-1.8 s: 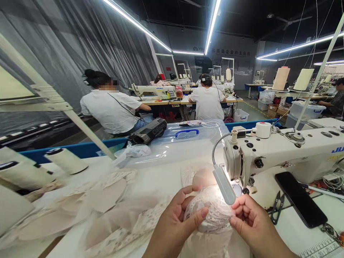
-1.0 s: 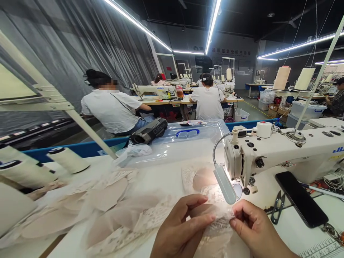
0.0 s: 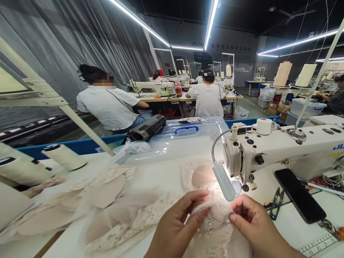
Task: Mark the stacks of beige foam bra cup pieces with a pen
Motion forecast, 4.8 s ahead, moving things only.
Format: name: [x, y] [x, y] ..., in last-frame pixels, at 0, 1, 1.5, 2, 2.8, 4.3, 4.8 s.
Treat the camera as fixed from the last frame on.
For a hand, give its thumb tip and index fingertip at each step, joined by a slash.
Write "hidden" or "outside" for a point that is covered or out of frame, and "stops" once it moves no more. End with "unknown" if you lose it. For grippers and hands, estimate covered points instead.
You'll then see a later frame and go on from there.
white lace bra piece with beige cups: [216, 219] [220, 228] [213, 217] [216, 216] [217, 212] [215, 212] [213, 223]
left hand: [207, 206]/[209, 199] [207, 225]/[213, 233] [213, 194]/[212, 198] [222, 202]/[212, 188] [223, 198]/[213, 186] [220, 193]/[210, 185] unknown
right hand: [227, 217]/[230, 217] [236, 218]/[229, 220] [227, 215]/[230, 208] [229, 212]/[232, 204] [230, 206]/[233, 201] [231, 202]/[233, 201] [236, 213]/[233, 209]

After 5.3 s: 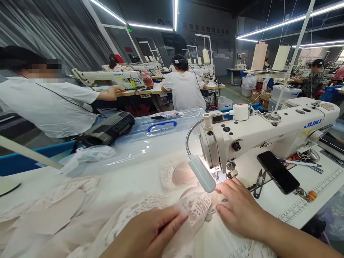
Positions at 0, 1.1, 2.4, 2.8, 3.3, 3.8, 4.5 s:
white lace bra piece with beige cups: [198, 214] [199, 217] [198, 214] [199, 212] [199, 212] [198, 211] [201, 203]
left hand: [186, 212]/[177, 228] [197, 189]/[193, 202] unknown
right hand: [221, 205]/[215, 198] [212, 202]/[212, 210] [216, 207]/[218, 204] [216, 202]/[218, 197] [216, 203]/[219, 196] [218, 202]/[220, 196] [217, 194]/[222, 190]

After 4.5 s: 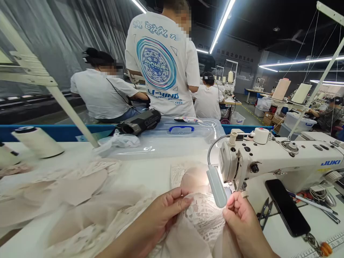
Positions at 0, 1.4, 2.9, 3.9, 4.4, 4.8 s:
white lace bra piece with beige cups: [207, 217] [205, 215] [199, 209] [200, 213] stops
left hand: [196, 196]/[193, 202] [197, 202]/[204, 193] [189, 190]/[194, 188] [198, 200]/[202, 189] [195, 202]/[200, 187] [188, 190]/[196, 193]
right hand: [223, 212]/[228, 209] [224, 209]/[230, 209] [214, 222]/[218, 217] [219, 212]/[221, 208] [223, 205]/[221, 209] [218, 215]/[221, 209]

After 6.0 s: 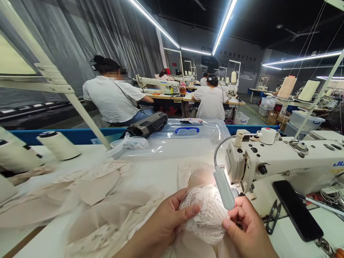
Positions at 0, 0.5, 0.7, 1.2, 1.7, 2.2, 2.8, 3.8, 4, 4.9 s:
white lace bra piece with beige cups: [205, 214] [206, 215] [208, 216] [212, 215] [212, 216] stops
left hand: [204, 205]/[207, 194] [203, 202]/[210, 194] [204, 206]/[213, 190] [206, 214]/[212, 192] [205, 217]/[213, 189] [208, 219]/[212, 189] [207, 215]/[211, 188] [207, 215]/[211, 189] [207, 213]/[211, 190] [197, 235]/[199, 221]
right hand: [223, 218]/[228, 213] [223, 221]/[228, 215] [226, 214]/[231, 210] [232, 205]/[234, 202] [233, 204]/[235, 201] [234, 203]/[235, 199] [235, 201]/[237, 198] [235, 202]/[236, 198] [235, 202]/[237, 199] [236, 201]/[239, 195]

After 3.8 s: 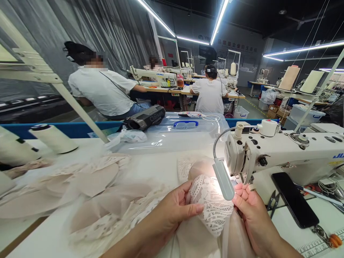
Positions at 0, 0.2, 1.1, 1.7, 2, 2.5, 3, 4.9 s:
beige foam cup piece with sheer mesh: [193, 239] [193, 239] [193, 239] [146, 227] [166, 220] [167, 218] hidden hidden
left hand: [206, 205]/[210, 181] [207, 204]/[211, 182] [197, 224]/[199, 211] [157, 185]/[159, 187] [163, 187]/[164, 189] [171, 185]/[172, 178] unknown
right hand: [234, 193]/[235, 190] [234, 193]/[236, 190] [235, 192]/[238, 187] [231, 198]/[234, 196] [228, 204]/[230, 208] [229, 205]/[229, 210] [230, 203]/[228, 207] unknown

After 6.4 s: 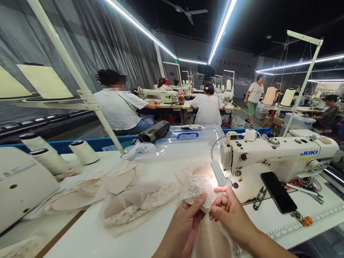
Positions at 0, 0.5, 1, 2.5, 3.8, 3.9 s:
white lace bra piece with beige cups: [203, 197] [205, 190] [204, 191] [205, 191] [205, 194] [205, 194]
left hand: [211, 194]/[209, 195] [212, 190]/[211, 181] [213, 194]/[209, 183] [211, 194]/[209, 183] [214, 197]/[214, 191] [214, 197]/[214, 192]
right hand: [209, 205]/[215, 193] [214, 191]/[218, 185] [215, 193]/[219, 186] [216, 194]/[218, 185] [213, 192]/[221, 198] [213, 191]/[221, 198]

